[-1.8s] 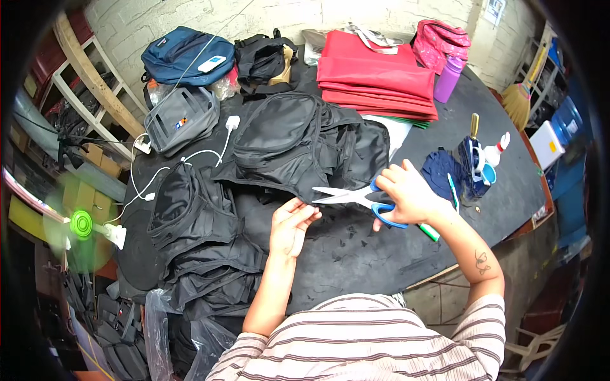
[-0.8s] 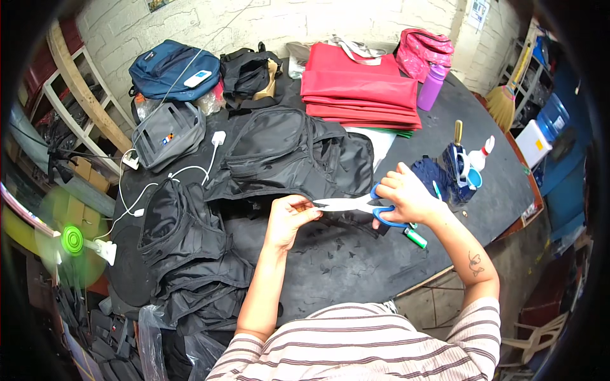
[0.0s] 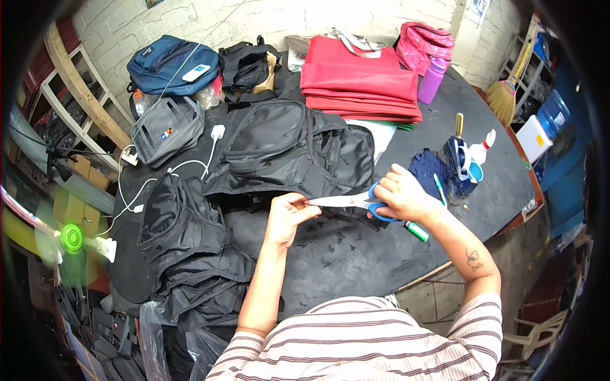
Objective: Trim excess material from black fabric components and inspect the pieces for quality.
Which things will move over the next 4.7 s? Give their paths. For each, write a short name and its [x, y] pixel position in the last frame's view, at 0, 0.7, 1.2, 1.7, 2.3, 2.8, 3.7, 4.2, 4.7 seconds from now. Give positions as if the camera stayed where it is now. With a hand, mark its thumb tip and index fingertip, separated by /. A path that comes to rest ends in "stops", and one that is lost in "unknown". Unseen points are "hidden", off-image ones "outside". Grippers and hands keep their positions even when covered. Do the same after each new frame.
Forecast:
blue-handled scissors: [360, 201] [368, 223] [354, 220] [352, 222] [407, 209] [381, 216] [369, 226] stops
black fabric bag component: [273, 152] [272, 156] [270, 157] [271, 157] [270, 154] [277, 154] [287, 155] stops
left hand: [317, 210]/[315, 205] [310, 217]/[308, 209] [309, 219]/[306, 210] [309, 220]/[305, 212] [225, 166]/[238, 150] [314, 140]/[301, 134] [342, 187]/[345, 189] [349, 188]/[349, 190] [350, 189]/[349, 188]
right hand: [376, 214]/[381, 195] [383, 229]/[387, 242] [364, 236]/[376, 234] [358, 241]/[374, 236] [415, 227]/[419, 232] [382, 224]/[378, 237] [362, 246]/[365, 242] [356, 245]/[363, 242] [354, 240]/[364, 246]

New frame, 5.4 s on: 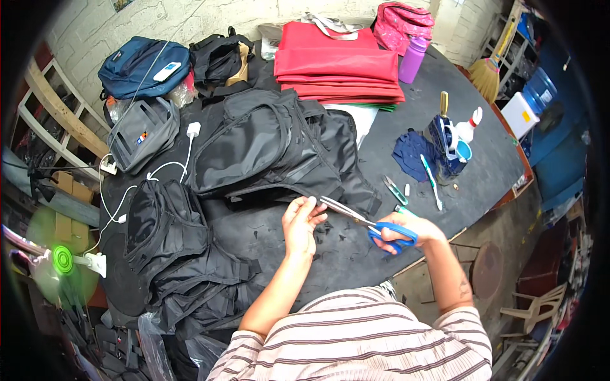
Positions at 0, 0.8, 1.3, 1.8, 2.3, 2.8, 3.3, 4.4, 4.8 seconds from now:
blue-handled scissors: [369, 224] [357, 203] [354, 205] [369, 200] [402, 199] [381, 199] [388, 201] [365, 214] [350, 217]
black fabric bag component: [262, 150] [260, 150] [259, 150] [242, 148] [217, 160] [161, 240] stops
black fabric bag component: hidden hidden hidden hidden hidden [249, 152] [258, 140] [278, 148] [278, 148]
left hand: [307, 198]/[310, 200] [311, 207]/[315, 206] [308, 208]/[311, 207] [279, 178]/[272, 191] [181, 145]/[183, 131] [141, 296]/[149, 283] [243, 105]/[245, 94] [300, 204]/[299, 202] [306, 193]/[311, 200]
right hand: [383, 234]/[383, 247] [364, 216]/[380, 215] [361, 222]/[378, 217] [380, 218]/[389, 216] [410, 200]/[412, 213] [392, 211]/[386, 220] [396, 212]/[387, 226] [367, 228]/[361, 235] [352, 236]/[347, 235]

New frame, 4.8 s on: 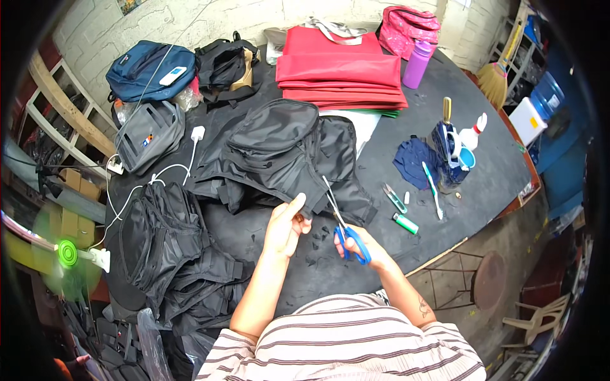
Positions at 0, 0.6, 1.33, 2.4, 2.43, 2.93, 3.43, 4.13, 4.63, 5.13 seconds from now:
blue-handled scissors: [343, 224] [340, 224] [339, 227] [358, 217] [357, 217] [347, 220] [359, 222] [372, 213] [344, 242] [344, 238]
black fabric bag component: [274, 154] [274, 154] [272, 154] [268, 159] [269, 158] [270, 158] [270, 158] [253, 152] [261, 156] [269, 155]
left hand: [300, 199]/[304, 206] [314, 196]/[317, 194] [316, 196]/[319, 197] [301, 223]/[305, 223] [302, 223]/[305, 223] [302, 223]/[307, 222] [298, 225]/[300, 227] [289, 131]/[280, 128] [277, 211]/[276, 214] [330, 199]/[332, 200]
right hand: [343, 243]/[340, 242] [336, 244]/[338, 245] [329, 242]/[337, 248] [376, 229]/[379, 231] [375, 229]/[378, 231] [361, 236]/[369, 233] [367, 236]/[379, 234] [377, 226]/[374, 236] [342, 259]/[337, 260] [335, 256]/[339, 257]

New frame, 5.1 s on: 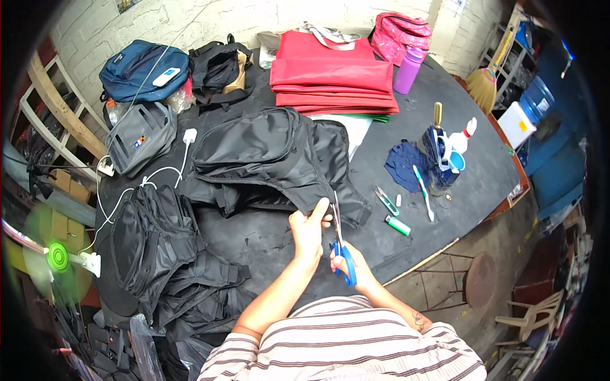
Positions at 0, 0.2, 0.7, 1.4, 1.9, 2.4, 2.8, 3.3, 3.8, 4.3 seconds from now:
blue-handled scissors: [339, 240] [340, 237] [340, 235] [356, 236] [338, 226] [333, 229] [368, 213] [384, 207] [365, 213] [384, 218]
black fabric bag component: [265, 157] [265, 157] [264, 157] [260, 160] [258, 159] [259, 160] [249, 162] [155, 222] [156, 245] [156, 245]
black fabric bag component: hidden hidden hidden hidden hidden hidden hidden [238, 162] [238, 162] [252, 143]
left hand: [326, 201]/[327, 203] [328, 201]/[330, 203] [329, 201]/[330, 205] [297, 217]/[300, 217] [295, 217]/[299, 217] [292, 216]/[295, 218] [286, 148]/[263, 136] [117, 252]/[122, 234] [176, 226]/[149, 198] [291, 129]/[295, 110]
right hand: [331, 258]/[334, 258] [329, 254]/[333, 255] [325, 249]/[331, 254] [366, 245]/[373, 256] [343, 238]/[355, 245] [336, 242]/[350, 246] [385, 221]/[374, 238] [395, 210]/[384, 227] [375, 220]/[367, 235] [391, 223]/[379, 238]

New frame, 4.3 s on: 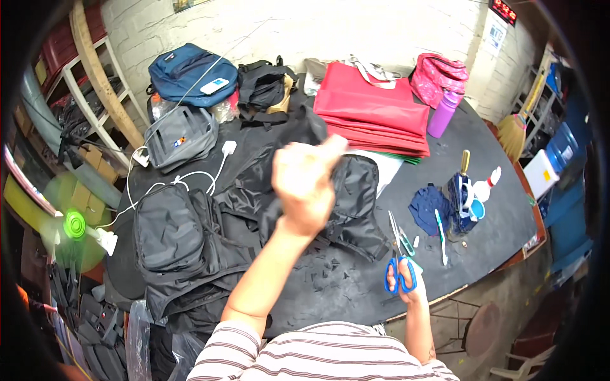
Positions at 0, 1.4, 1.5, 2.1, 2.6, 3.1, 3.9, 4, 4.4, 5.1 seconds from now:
blue-handled scissors: [398, 253] [393, 242] [386, 240] [360, 252] [351, 255] [351, 256] [391, 250] [392, 253] [363, 253] [360, 239]
black fabric bag component: [291, 167] [283, 183] [288, 179] [285, 189] [283, 192] [283, 191] [287, 190] [285, 189] [288, 188] [290, 190]
left hand: [327, 160]/[334, 144] [297, 204]/[306, 211] [290, 201]/[326, 212] [331, 223]/[329, 216] [325, 228]/[324, 222] [325, 228]/[324, 222] [253, 196]/[242, 200] [252, 195]/[235, 195] [261, 197]/[236, 191] [254, 197]/[241, 202]
right hand: [404, 259]/[391, 272] [400, 246]/[381, 259] [392, 246]/[375, 259] [361, 268]/[356, 271] [351, 275]/[348, 276] [342, 274]/[349, 276] [393, 260]/[383, 271] [394, 265]/[384, 274] [363, 275]/[365, 276] [356, 257]/[361, 260]

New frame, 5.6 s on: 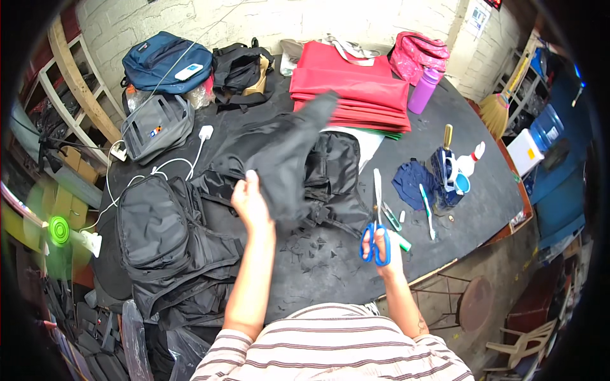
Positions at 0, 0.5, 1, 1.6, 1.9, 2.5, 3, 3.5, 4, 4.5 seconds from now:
blue-handled scissors: [377, 219] [347, 233] [348, 228] [361, 231] [357, 239] [355, 237] [354, 244] [351, 244] [351, 241] [358, 259]
black fabric bag component: [272, 157] [269, 160] [269, 163] [268, 170] [270, 171] [270, 171] [270, 171] [267, 172] [267, 172] [264, 181]
left hand: [252, 172]/[256, 191] [310, 182]/[315, 188] [313, 203]/[320, 198] [326, 211]/[321, 192] [326, 213]/[322, 193] [325, 216]/[317, 194] [322, 218]/[315, 195] [319, 218]/[315, 200] [317, 218]/[318, 203] [298, 244]/[300, 240]
right hand: [376, 229]/[366, 240] [345, 247]/[343, 254] [336, 255]/[364, 241] [358, 250]/[376, 246] [359, 253]/[372, 256] [351, 256]/[371, 254] [363, 264]/[351, 267] [340, 271]/[351, 264] [345, 257]/[349, 260] [370, 269]/[374, 280]

